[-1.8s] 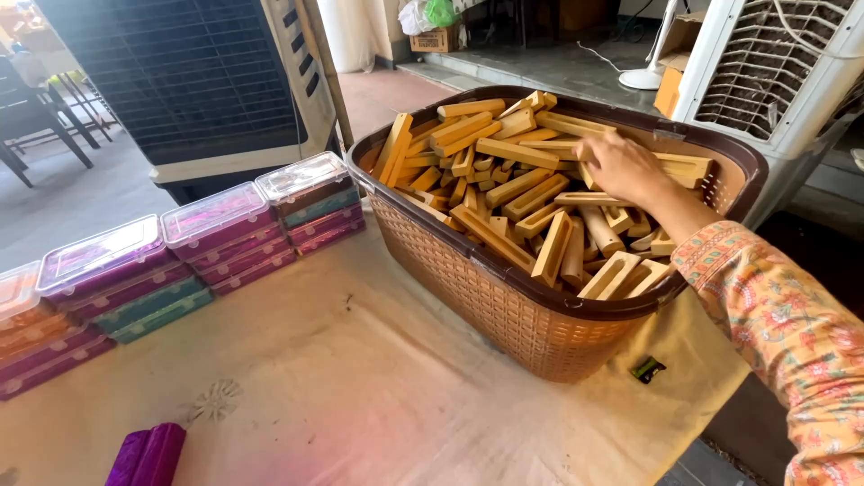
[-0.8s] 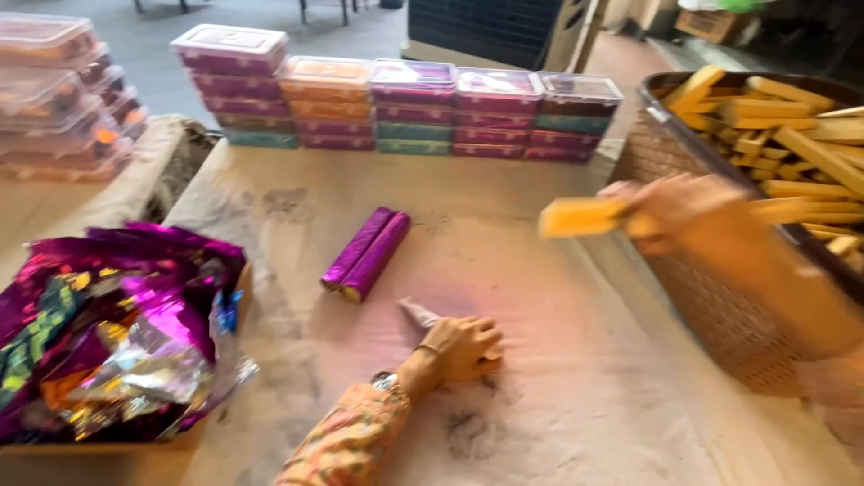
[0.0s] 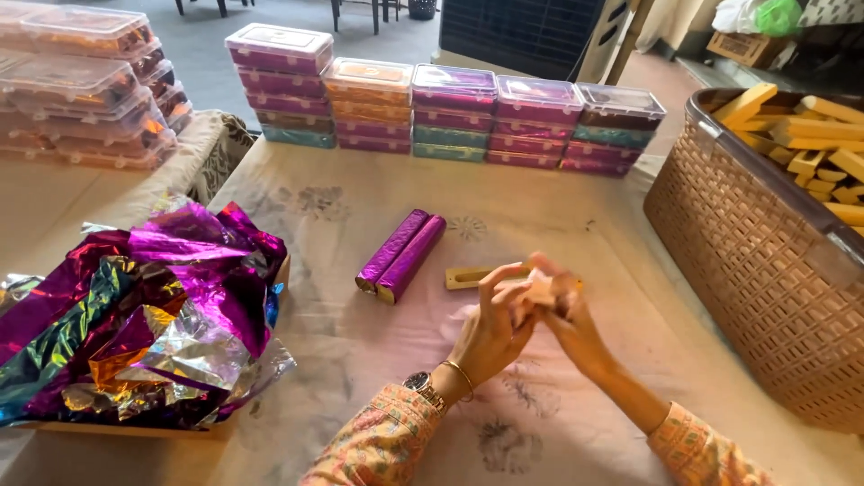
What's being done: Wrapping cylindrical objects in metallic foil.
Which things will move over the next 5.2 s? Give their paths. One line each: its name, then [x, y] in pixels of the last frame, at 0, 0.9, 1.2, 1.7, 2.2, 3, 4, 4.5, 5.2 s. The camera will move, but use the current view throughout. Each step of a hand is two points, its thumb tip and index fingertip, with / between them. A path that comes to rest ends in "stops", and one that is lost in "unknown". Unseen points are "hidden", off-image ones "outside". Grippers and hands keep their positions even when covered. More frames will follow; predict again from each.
slotted wooden block: [556, 286] [520, 315] [511, 323] [506, 321] [515, 323] [515, 302] [511, 309] [507, 314] [512, 306]
small pale wiping cloth: [537, 289] [551, 282] [534, 297] [525, 290] [542, 292] [490, 325] [518, 299] [526, 293] [509, 307]
left hand: [525, 314]/[524, 281] [494, 335]/[493, 313] [491, 347]/[481, 310] [492, 348]/[481, 299] [487, 354]/[479, 300] [479, 343]/[468, 311] [482, 343]/[471, 307] stops
right hand: [529, 312]/[527, 268] [563, 297]/[552, 268] [527, 332]/[517, 310] [534, 319]/[516, 292] [543, 305]/[539, 293] [498, 345]/[486, 314] [518, 324]/[502, 295] [531, 313]/[509, 288] [513, 335]/[497, 301]

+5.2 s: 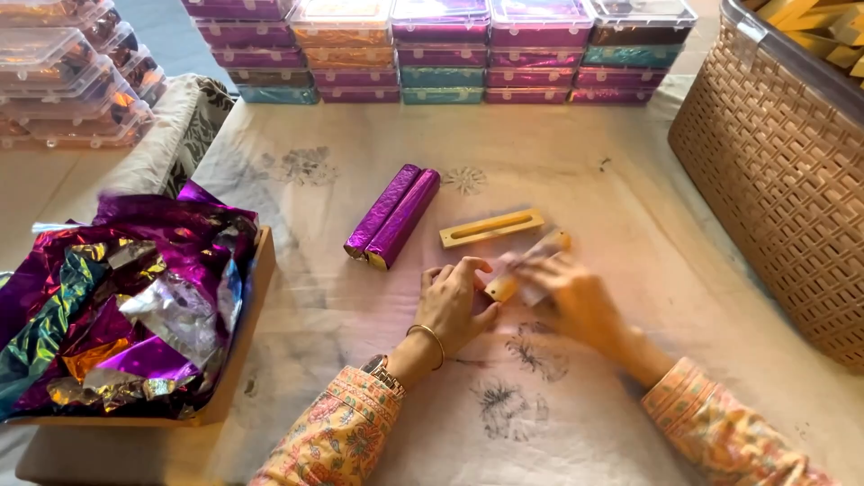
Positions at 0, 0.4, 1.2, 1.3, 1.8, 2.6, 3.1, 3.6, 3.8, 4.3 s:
small pale wiping cloth: [522, 267] [547, 243] [535, 251] [555, 235] [552, 243] [506, 275] [514, 270] [541, 250] [551, 248] [536, 246]
left hand: [495, 308]/[484, 268] [513, 311]/[492, 265] [500, 305]/[482, 284] [501, 304]/[484, 282] [497, 296]/[491, 290] [495, 307]/[489, 274] [492, 305]/[478, 280] [495, 308]/[477, 267] stops
right hand: [527, 298]/[509, 262] [552, 258]/[542, 236] [544, 273]/[518, 251] [568, 249]/[553, 229] [557, 259]/[548, 243] [511, 307]/[491, 284] [527, 294]/[510, 272] [543, 278]/[530, 264] [561, 275]/[545, 259] [548, 268]/[535, 241]

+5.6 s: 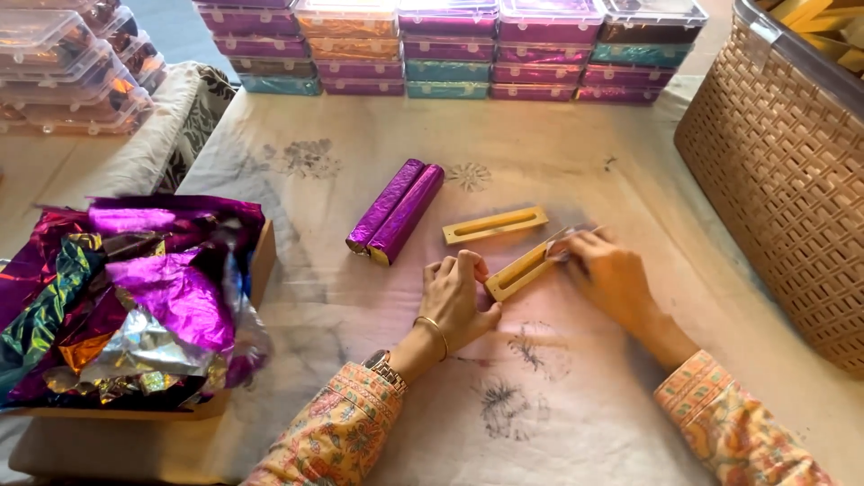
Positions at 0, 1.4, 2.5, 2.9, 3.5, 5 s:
slotted wooden block: [527, 267] [550, 263] [545, 268] [535, 272] [539, 268] [526, 256]
small pale wiping cloth: [560, 246] [525, 254] [504, 281] [512, 279] [503, 283] [518, 259]
right hand: [569, 259]/[558, 245] [515, 300]/[496, 274] [516, 313]/[499, 292] [526, 299]/[522, 289] [515, 308]/[511, 299] [543, 281]/[521, 259]

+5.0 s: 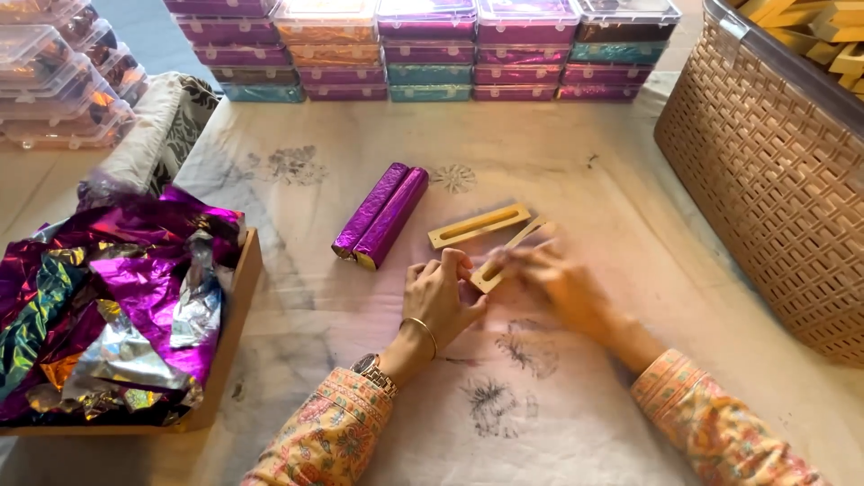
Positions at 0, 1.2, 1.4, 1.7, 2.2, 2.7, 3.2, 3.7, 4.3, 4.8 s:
slotted wooden block: [510, 257] [533, 240] [505, 265] [505, 272] [501, 275] [503, 274] [498, 275] [504, 271] [514, 264] [503, 273]
small pale wiping cloth: [502, 259] [528, 265] [515, 276] [540, 255] [532, 245] [532, 262] [519, 248] [507, 266] [501, 294] [522, 264]
left hand: [484, 297]/[465, 264] [490, 301]/[481, 262] [497, 317]/[486, 275] [491, 306]/[485, 273] [488, 299]/[465, 237] [488, 301]/[468, 238] [486, 302]/[467, 239] [486, 303]/[472, 248] [486, 303]/[472, 247] [479, 293]/[467, 258]
right hand: [528, 280]/[506, 259] [531, 279]/[516, 267] [501, 320]/[487, 302] [545, 264]/[533, 254] [535, 262]/[522, 235] [531, 279]/[524, 268] [528, 267]/[517, 247] [517, 294]/[498, 264] [503, 304]/[488, 287] [526, 284]/[512, 248]

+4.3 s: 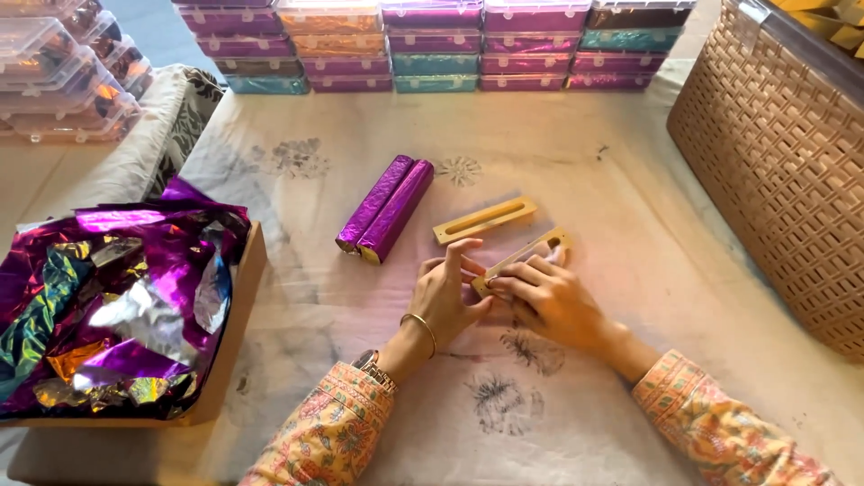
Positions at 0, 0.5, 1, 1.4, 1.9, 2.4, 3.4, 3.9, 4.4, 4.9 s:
slotted wooden block: [521, 261] [510, 270] [594, 215] [611, 220] stops
slotted wooden block: [485, 220] [485, 220] [492, 224] [506, 256] [498, 256] [518, 273] [524, 264] [527, 255] [522, 255] [517, 259]
small pale wiping cloth: [508, 290] [530, 260] [608, 222] [559, 237] [570, 233] [543, 238] [505, 262] [496, 263] [510, 252] [527, 244]
left hand: [492, 300]/[479, 243] [486, 289]/[473, 254] [471, 274]/[461, 227] [469, 279]/[469, 263] [477, 283]/[467, 248] [492, 311]/[492, 255] [494, 309]/[485, 254] [498, 295]/[468, 237] [489, 296]/[468, 241] [492, 297]/[471, 243]
right hand: [510, 301]/[494, 284] [534, 280]/[519, 244] [608, 229]/[604, 206] [570, 232]/[570, 215] [581, 244]/[575, 226] [558, 264]/[541, 250] [519, 298]/[506, 285] [533, 292]/[496, 276] [537, 283]/[507, 256] [529, 274]/[523, 260]

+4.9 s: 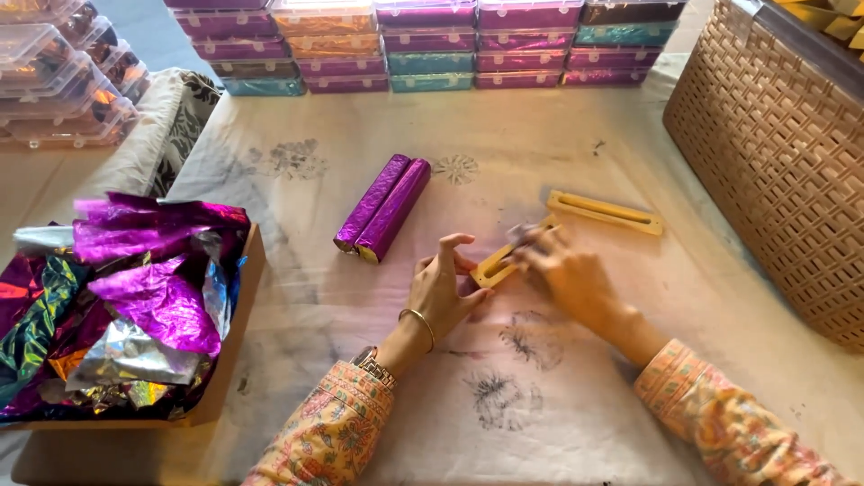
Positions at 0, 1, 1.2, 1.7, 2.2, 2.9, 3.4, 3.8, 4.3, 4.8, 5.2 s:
small pale wiping cloth: [524, 240] [523, 238] [530, 229] [528, 241] [532, 236] [492, 264] [508, 255] [491, 263] [504, 267] [489, 263] [539, 229]
right hand: [526, 270]/[519, 256] [548, 263]/[512, 240] [550, 267]/[521, 239] [528, 271]/[515, 245] [541, 254]/[526, 234] [513, 300]/[490, 278] [510, 288]/[498, 265] [511, 286]/[489, 262] [508, 303]/[498, 281] [509, 296]/[488, 265] [541, 261]/[525, 237]

